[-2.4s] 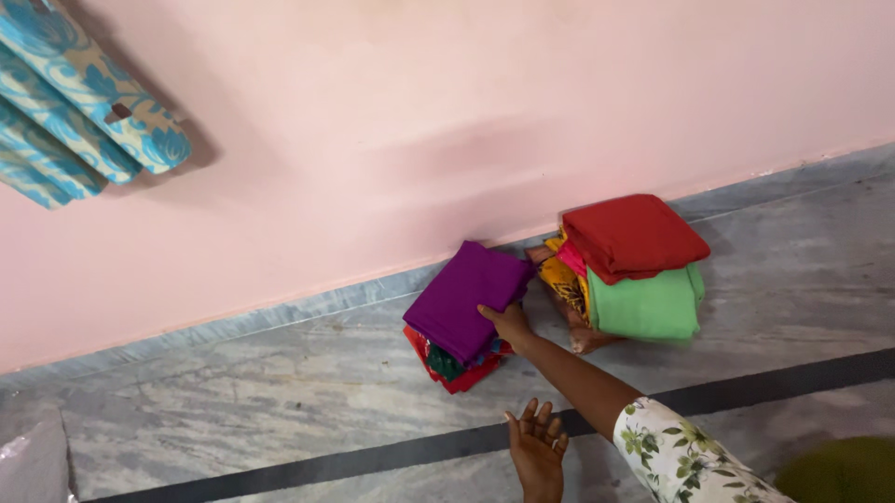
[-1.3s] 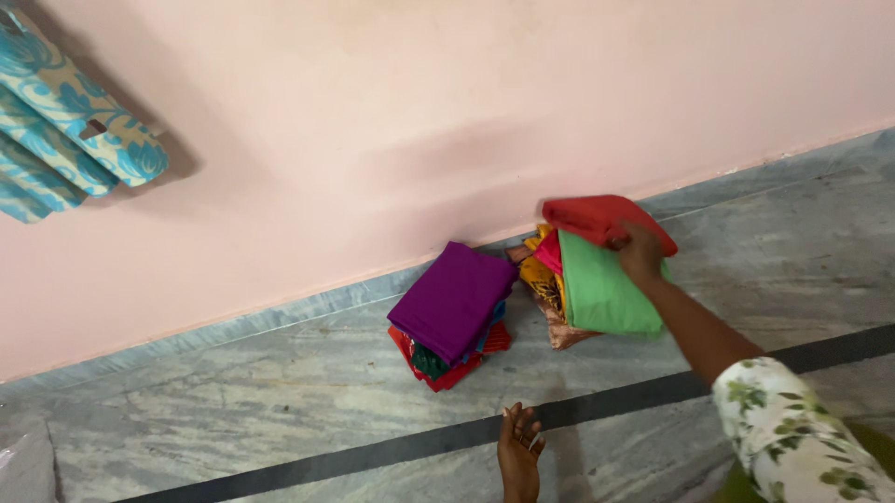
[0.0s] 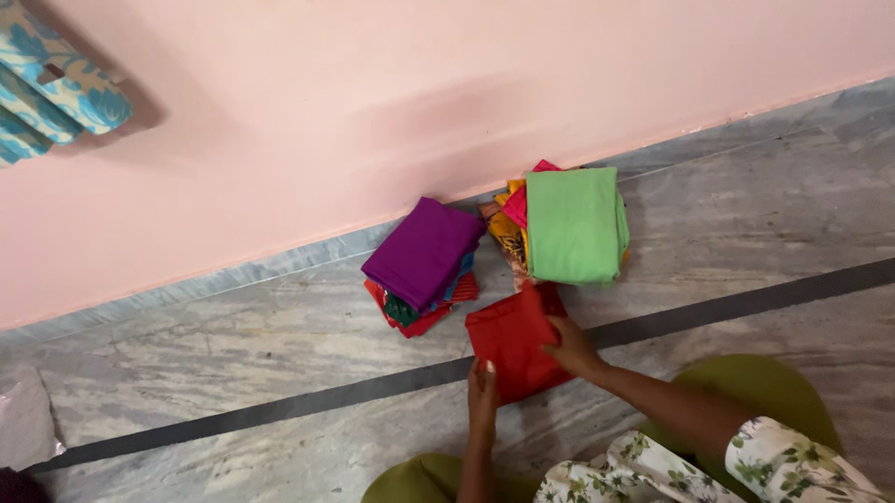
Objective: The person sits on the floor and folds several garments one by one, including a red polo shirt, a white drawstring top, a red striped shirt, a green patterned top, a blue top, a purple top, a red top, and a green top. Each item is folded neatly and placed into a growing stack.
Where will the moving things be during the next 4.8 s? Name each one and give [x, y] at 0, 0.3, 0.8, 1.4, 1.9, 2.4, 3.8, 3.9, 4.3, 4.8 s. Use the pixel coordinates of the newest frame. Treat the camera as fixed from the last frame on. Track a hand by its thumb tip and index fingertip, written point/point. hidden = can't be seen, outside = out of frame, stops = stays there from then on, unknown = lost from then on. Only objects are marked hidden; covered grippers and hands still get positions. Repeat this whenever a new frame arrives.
red garment: [517, 344] [498, 357] [475, 374] [462, 381] [459, 383] [509, 343] [485, 384] [483, 385] [518, 369] [550, 359]
left hand: [488, 367]/[477, 357] [463, 378]/[442, 361] [452, 375]/[437, 371] [504, 375]/[506, 371] [528, 382]/[499, 366] [402, 392]/[389, 375] [292, 477]/[276, 479] [296, 474]/[275, 478] [343, 419]/[315, 425] [610, 431]/[609, 420]
right hand: [539, 346]/[544, 315] [520, 370]/[518, 348] [534, 357]/[541, 328] [514, 371]/[508, 349] [519, 356]/[514, 363] [598, 278]/[596, 276] [590, 328]/[588, 300] [587, 331]/[582, 297] [572, 341]/[578, 320] [527, 356]/[518, 330]

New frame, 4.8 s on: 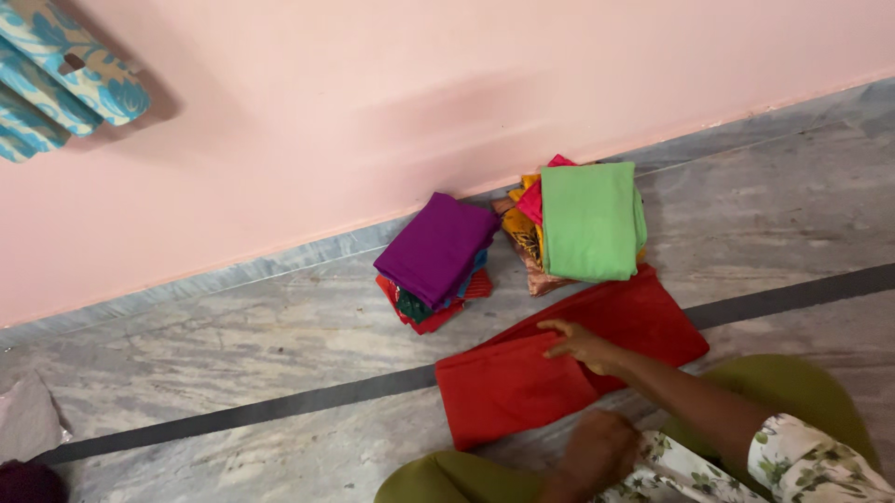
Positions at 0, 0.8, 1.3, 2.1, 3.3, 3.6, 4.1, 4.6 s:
red garment: [566, 358] [570, 361] [562, 358] [557, 358] [535, 354] [540, 354] [543, 356] [552, 366]
left hand: [628, 432]/[626, 420] [513, 417]/[503, 409] [525, 422]/[516, 404] [493, 394]/[460, 394] [547, 414]/[517, 390] [547, 437]/[512, 401] [507, 372]/[480, 370] [529, 378]/[530, 387]
right hand: [543, 353]/[535, 328] [611, 310]/[614, 290] [617, 302]/[626, 293] [569, 366]/[585, 348] [545, 351]/[540, 326] [570, 336]/[572, 313] [553, 339]/[576, 311] [556, 346]/[564, 333]

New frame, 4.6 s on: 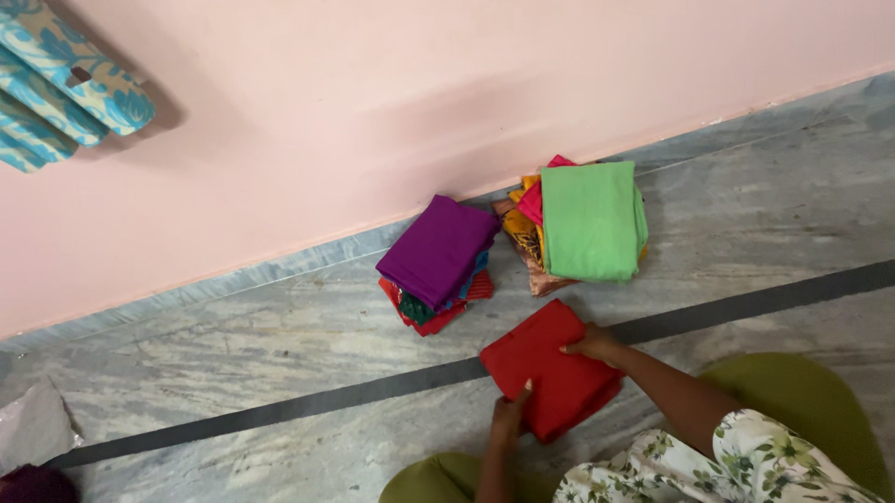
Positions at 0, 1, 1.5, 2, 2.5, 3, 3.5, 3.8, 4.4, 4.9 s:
red garment: [551, 369] [428, 262] [419, 250] [430, 255] stops
light green garment: [592, 221] [592, 221] [592, 221] [592, 221] [595, 227] [628, 219] [599, 320] [570, 380] [585, 369] [555, 357]
left hand: [530, 381]/[531, 390] [419, 367]/[454, 339] [436, 354]/[465, 337] [448, 359]/[469, 349] [459, 361]/[477, 356] [465, 363]/[482, 357] [474, 370]/[488, 369] [489, 377]/[503, 388] [537, 391]/[548, 383] [439, 381]/[450, 375]
right hand: [556, 349]/[564, 335] [465, 247]/[457, 233] [455, 260]/[476, 243] [580, 277]/[605, 244] [609, 263]/[627, 264] [666, 212]/[672, 202] [595, 282]/[579, 261] [576, 334]/[571, 320] [529, 379]/[541, 346] [614, 298]/[609, 289]

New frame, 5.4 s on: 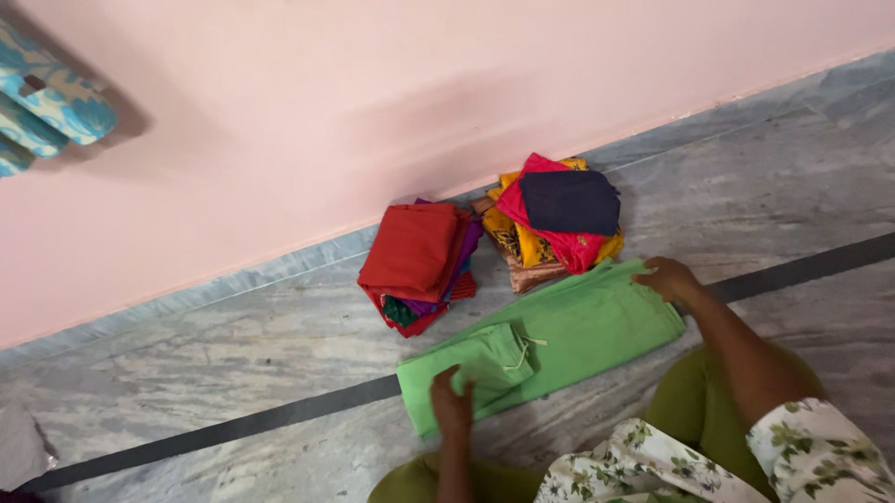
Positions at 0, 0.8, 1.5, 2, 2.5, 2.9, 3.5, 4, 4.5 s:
light green garment: [543, 342] [471, 366] [477, 372] [480, 374] [493, 360] [542, 339] [547, 334] [579, 323] [530, 342]
left hand: [471, 378]/[454, 363] [307, 437]/[311, 421] [348, 418]/[320, 463] [321, 443]/[322, 465] [336, 407]/[320, 406] [513, 370]/[478, 346] [446, 374]/[426, 373] [614, 410]/[604, 390] [525, 400]/[508, 399]
right hand: [626, 277]/[644, 264] [600, 296]/[620, 273] [609, 311]/[650, 275] [618, 298]/[637, 276] [606, 266]/[625, 248] [559, 293]/[568, 307] [537, 333]/[541, 313] [514, 341]/[509, 335] [519, 327]/[510, 318]

